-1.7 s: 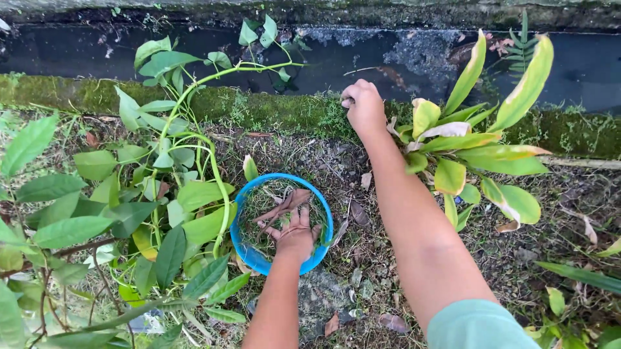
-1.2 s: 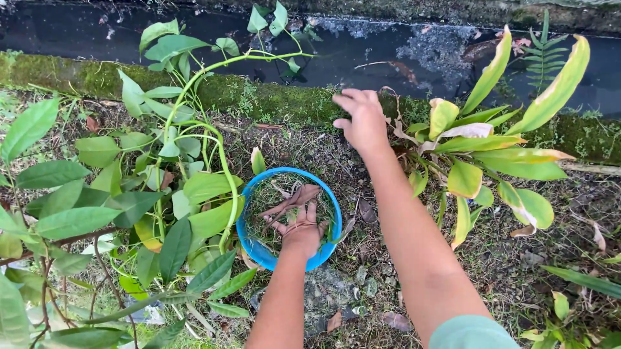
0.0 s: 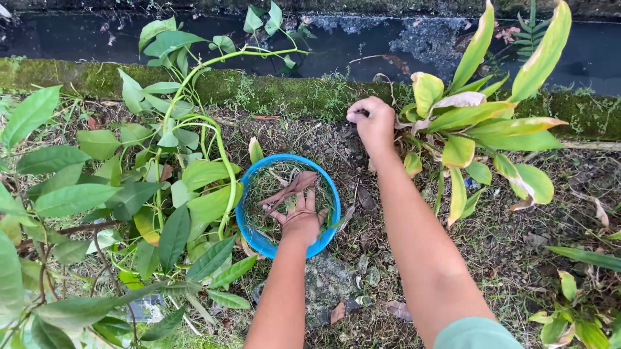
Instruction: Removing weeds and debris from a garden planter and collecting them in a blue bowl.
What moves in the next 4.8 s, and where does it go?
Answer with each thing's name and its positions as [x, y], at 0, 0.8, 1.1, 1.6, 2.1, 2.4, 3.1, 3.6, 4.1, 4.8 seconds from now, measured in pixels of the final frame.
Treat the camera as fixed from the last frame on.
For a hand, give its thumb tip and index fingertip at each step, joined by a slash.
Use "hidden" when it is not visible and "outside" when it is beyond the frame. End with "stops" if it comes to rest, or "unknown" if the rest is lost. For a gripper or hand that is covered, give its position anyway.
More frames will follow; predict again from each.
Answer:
thin gray dried leaf: [346, 217] [346, 217] [346, 217] [352, 162] [327, 159] [373, 145] [367, 119] [320, 149] [298, 171] [302, 176]
small pale dried leaf: [371, 167] [371, 167] [371, 167] hidden hidden hidden [360, 156] [341, 159] hidden hidden
dark brown dead leaf: [367, 199] [367, 199] [367, 199] [367, 199] [367, 199] [367, 199] [367, 199] [367, 199] [367, 199] [350, 192]
left hand: [326, 210]/[310, 190] [320, 213]/[301, 187] [315, 213]/[298, 188] [318, 212]/[299, 188] [319, 213]/[301, 188] [317, 208]/[299, 185] [319, 208]/[301, 184] [320, 209]/[302, 185] [321, 215]/[311, 198] [330, 227]/[311, 180]
right hand: [350, 118]/[350, 113] [346, 176]/[339, 170] [351, 217]/[335, 200] [362, 172]/[363, 167] [338, 167]/[340, 165] [352, 170]/[358, 163] [364, 146]/[369, 147] [328, 177]/[329, 181] [307, 196]/[310, 194] [366, 201]/[366, 191]

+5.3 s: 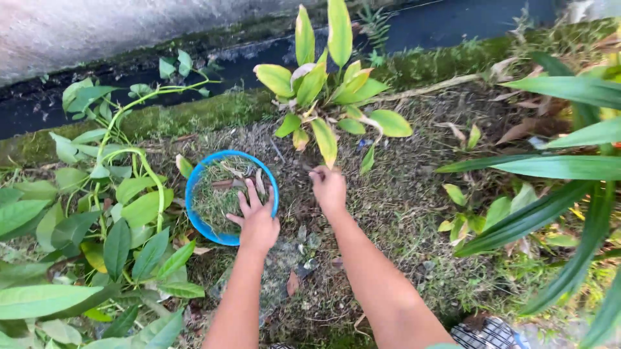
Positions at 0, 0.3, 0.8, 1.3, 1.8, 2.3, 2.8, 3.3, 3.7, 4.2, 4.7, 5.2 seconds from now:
blue plastic bowl: [231, 197] [324, 181] [358, 162] [362, 160] [362, 160] [362, 160] [358, 164] [380, 153] [408, 134] stops
thin gray dried leaf: [260, 181] [307, 176] [387, 168] [391, 166] [391, 166] [391, 166] [402, 162] [413, 157] [439, 142] stops
dark brown dead leaf: [305, 169] [336, 162] [360, 160] [360, 161] [360, 161] [360, 161] [360, 161] [383, 150] [413, 134] stops
left hand: [274, 220]/[272, 187] [345, 220]/[354, 190] [375, 207]/[387, 190] [378, 205]/[391, 188] [376, 204]/[391, 188] [375, 203]/[388, 190] [384, 201]/[385, 172] [402, 194]/[414, 171] [426, 181]/[434, 158] [426, 177]/[435, 154] stops
right hand: [310, 175]/[313, 173] [351, 160]/[353, 158] [404, 151]/[401, 146] [411, 131]/[436, 92] [434, 119]/[431, 117] [417, 137]/[416, 133] [377, 156]/[371, 150] [432, 126]/[432, 120] [486, 95]/[496, 85] [497, 73]/[516, 58] [490, 74]/[492, 63] [496, 66]/[489, 70]

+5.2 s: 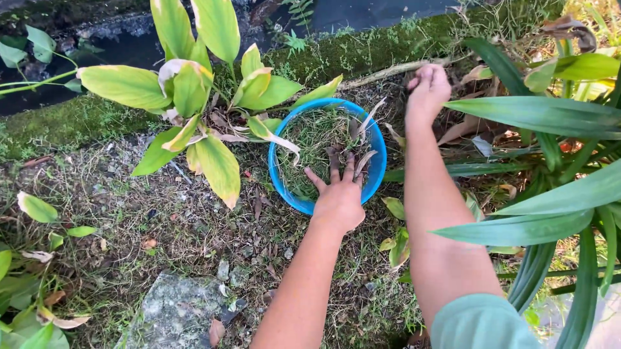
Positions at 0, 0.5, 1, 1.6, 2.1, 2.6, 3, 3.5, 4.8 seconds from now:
blue plastic bowl: [327, 156] [327, 156] [280, 224] [274, 216] [274, 216] [274, 216] [274, 216] [274, 216] [269, 232]
dark brown dead leaf: [334, 156] [334, 156] [296, 225] [269, 202] [269, 202] [269, 202] [269, 202] [269, 202] hidden
left hand: [351, 210]/[359, 176] [359, 208]/[361, 167] [305, 290]/[325, 254] [322, 245]/[305, 205] [321, 236]/[308, 208] [321, 233]/[307, 204] [320, 233]/[306, 207] [321, 231]/[308, 206] [297, 294]/[284, 262]
right hand: [426, 67]/[418, 71] [346, 145]/[340, 135] [321, 208]/[307, 194] [312, 228]/[298, 216] [343, 151]/[358, 124] [347, 123]/[343, 118] [332, 157]/[329, 150] [359, 146]/[359, 134] [317, 255]/[317, 234]

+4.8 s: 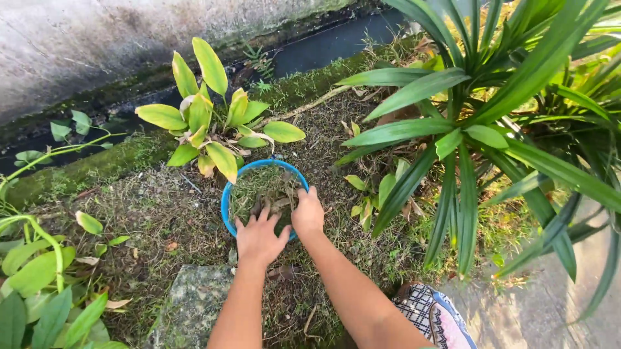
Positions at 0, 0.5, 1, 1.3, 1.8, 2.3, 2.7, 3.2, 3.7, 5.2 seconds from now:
blue plastic bowl: [265, 201] [263, 200] [270, 238] [323, 244] [383, 234] stops
dark brown dead leaf: hidden hidden hidden [313, 250] [370, 238] stops
tuft of grass weeds: hidden hidden hidden hidden [432, 246] [432, 246] [410, 236] [449, 254] [417, 250] [457, 231]
left hand: [289, 230]/[278, 213] [294, 239]/[275, 215] [278, 273]/[291, 253] [320, 276]/[331, 254] [354, 262]/[358, 253] [354, 266]/[350, 261] [354, 261]/[349, 256] [353, 261]/[347, 255] [351, 255]/[348, 248] [350, 254]/[348, 243]
right hand: [302, 208]/[300, 194] [299, 202]/[297, 188] [315, 257]/[306, 239] [364, 259]/[358, 244] [418, 257]/[438, 249] [411, 253]/[433, 238] [413, 231]/[407, 228] [443, 245]/[435, 238] [403, 254]/[403, 240] [443, 220]/[433, 218]

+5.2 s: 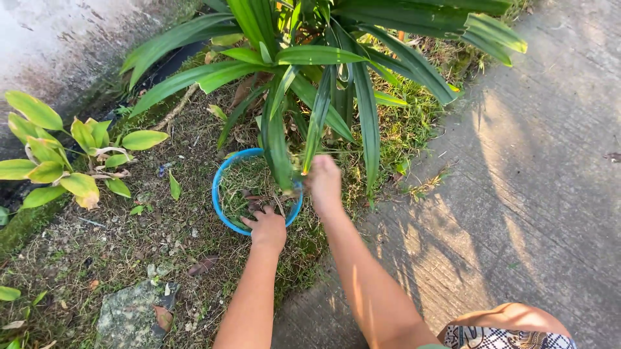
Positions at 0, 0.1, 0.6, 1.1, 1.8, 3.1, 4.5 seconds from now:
blue plastic bowl: [257, 192] [257, 192] [254, 192] [293, 197] [300, 181] stops
tuft of grass weeds: [312, 161] [280, 163] [268, 181] [301, 181] hidden hidden hidden
left hand: [275, 229]/[274, 220] [275, 230]/[270, 223] [283, 227]/[275, 204] [302, 232]/[305, 218] [316, 226]/[321, 188] [313, 227]/[316, 189] [322, 215]/[320, 178]
right hand: [313, 158]/[307, 161] [284, 158]/[276, 165] [278, 196]/[272, 187] [297, 206]/[294, 192] [335, 173]/[334, 167] [319, 148]/[323, 151] [359, 164]/[358, 158]

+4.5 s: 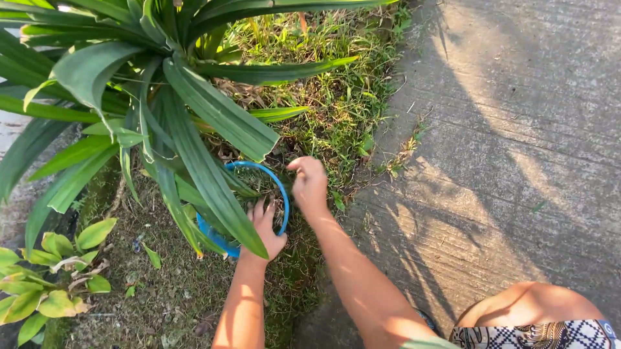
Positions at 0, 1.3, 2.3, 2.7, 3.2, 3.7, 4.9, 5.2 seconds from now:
blue plastic bowl: [243, 209] [243, 209] [235, 212] [214, 242] [216, 233] stops
left hand: [286, 238]/[269, 198] [277, 231]/[272, 213] [277, 233]/[274, 213] [266, 250]/[258, 229] [261, 254]/[257, 247] [262, 252]/[259, 246] [263, 255]/[256, 243] [265, 256]/[260, 248]
right hand: [297, 172]/[290, 167] [290, 151]/[292, 159] [247, 210]/[237, 195] [236, 235]/[221, 217] [292, 202]/[297, 183] [287, 191]/[287, 186] [287, 186]/[284, 184] [230, 185]/[226, 184]

